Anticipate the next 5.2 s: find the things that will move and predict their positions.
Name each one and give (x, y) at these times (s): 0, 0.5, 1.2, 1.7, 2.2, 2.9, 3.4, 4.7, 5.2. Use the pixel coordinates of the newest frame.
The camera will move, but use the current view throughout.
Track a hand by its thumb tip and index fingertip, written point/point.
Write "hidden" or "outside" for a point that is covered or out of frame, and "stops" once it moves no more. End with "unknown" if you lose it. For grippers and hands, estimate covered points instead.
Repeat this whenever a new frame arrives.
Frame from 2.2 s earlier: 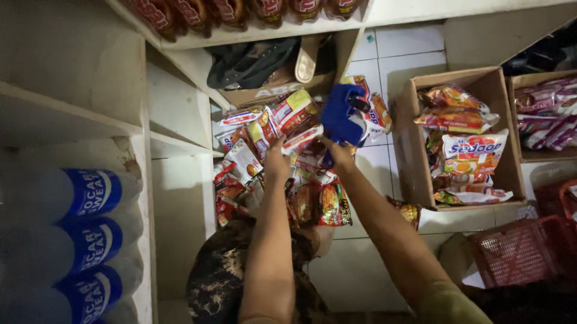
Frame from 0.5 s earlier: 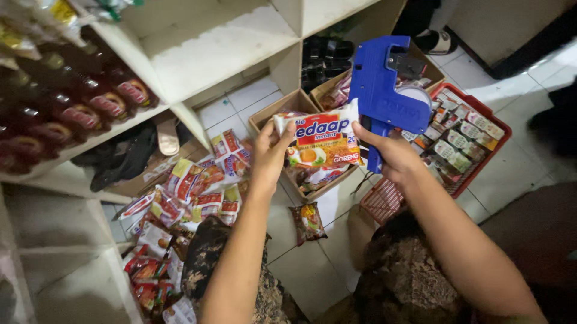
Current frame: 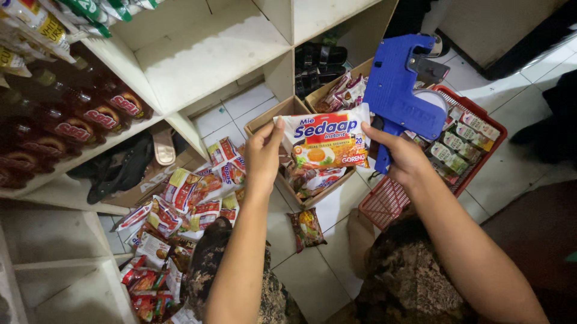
blue price label gun: (403, 92) (422, 94) (405, 93) (391, 95) (376, 109) (358, 119) (347, 122) (327, 145) (325, 148)
white and orange Mie Sedaap noodle packet: (325, 140) (338, 127) (323, 133) (313, 148) (272, 124) (271, 121) (268, 117) (270, 123) (269, 126)
left hand: (281, 124)/(289, 130) (299, 144)/(299, 141) (274, 133)/(272, 129) (281, 131)/(285, 129) (233, 117)/(235, 106) (230, 115)/(233, 103) (232, 113)/(236, 102) (238, 125)/(251, 139) (237, 128)/(248, 143)
right hand: (366, 129)/(363, 123) (381, 120)/(375, 114) (368, 131)/(373, 125) (358, 134)/(363, 127) (356, 148)/(358, 149) (344, 164)/(342, 163) (335, 168)/(334, 173) (322, 174)/(326, 166) (325, 180)/(330, 180)

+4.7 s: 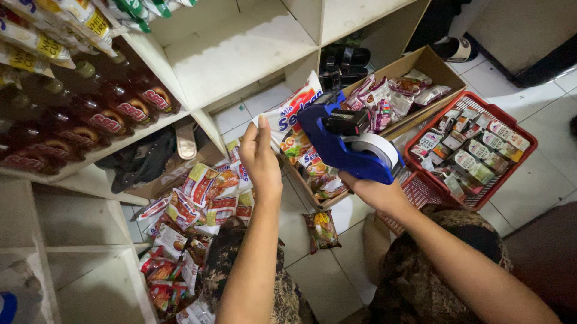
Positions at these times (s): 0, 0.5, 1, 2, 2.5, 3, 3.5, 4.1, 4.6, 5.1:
blue price label gun: (347, 144) (346, 146) (361, 133) (394, 98) (391, 106) (455, 93) (400, 95) (366, 110) (323, 124) (245, 183)
white and orange Mie Sedaap noodle packet: (293, 119) (291, 122) (209, 117) (318, 133) (333, 155) (362, 125) (329, 131) (326, 167) (309, 170) (309, 170)
red, white and yellow noodle packet: (221, 211) (221, 211) (221, 211) (221, 211) (221, 211) (221, 211) (221, 211) (221, 211) (217, 218) (214, 223)
left hand: (262, 119)/(274, 134) (260, 123)/(270, 138) (230, 123)/(234, 97) (267, 119)/(279, 116) (325, 125)/(324, 107) (297, 134)/(293, 140) (307, 139)/(304, 135) (306, 173)/(294, 152) (243, 177)/(234, 168) (208, 225)/(201, 215)
right hand: (341, 172)/(345, 165) (344, 179)/(349, 179) (347, 169)/(351, 161) (361, 136)/(360, 129) (356, 149)/(363, 138) (404, 121)/(402, 117) (367, 132)/(375, 125) (352, 141)/(352, 139) (310, 156)/(312, 148) (242, 209)/(245, 200)

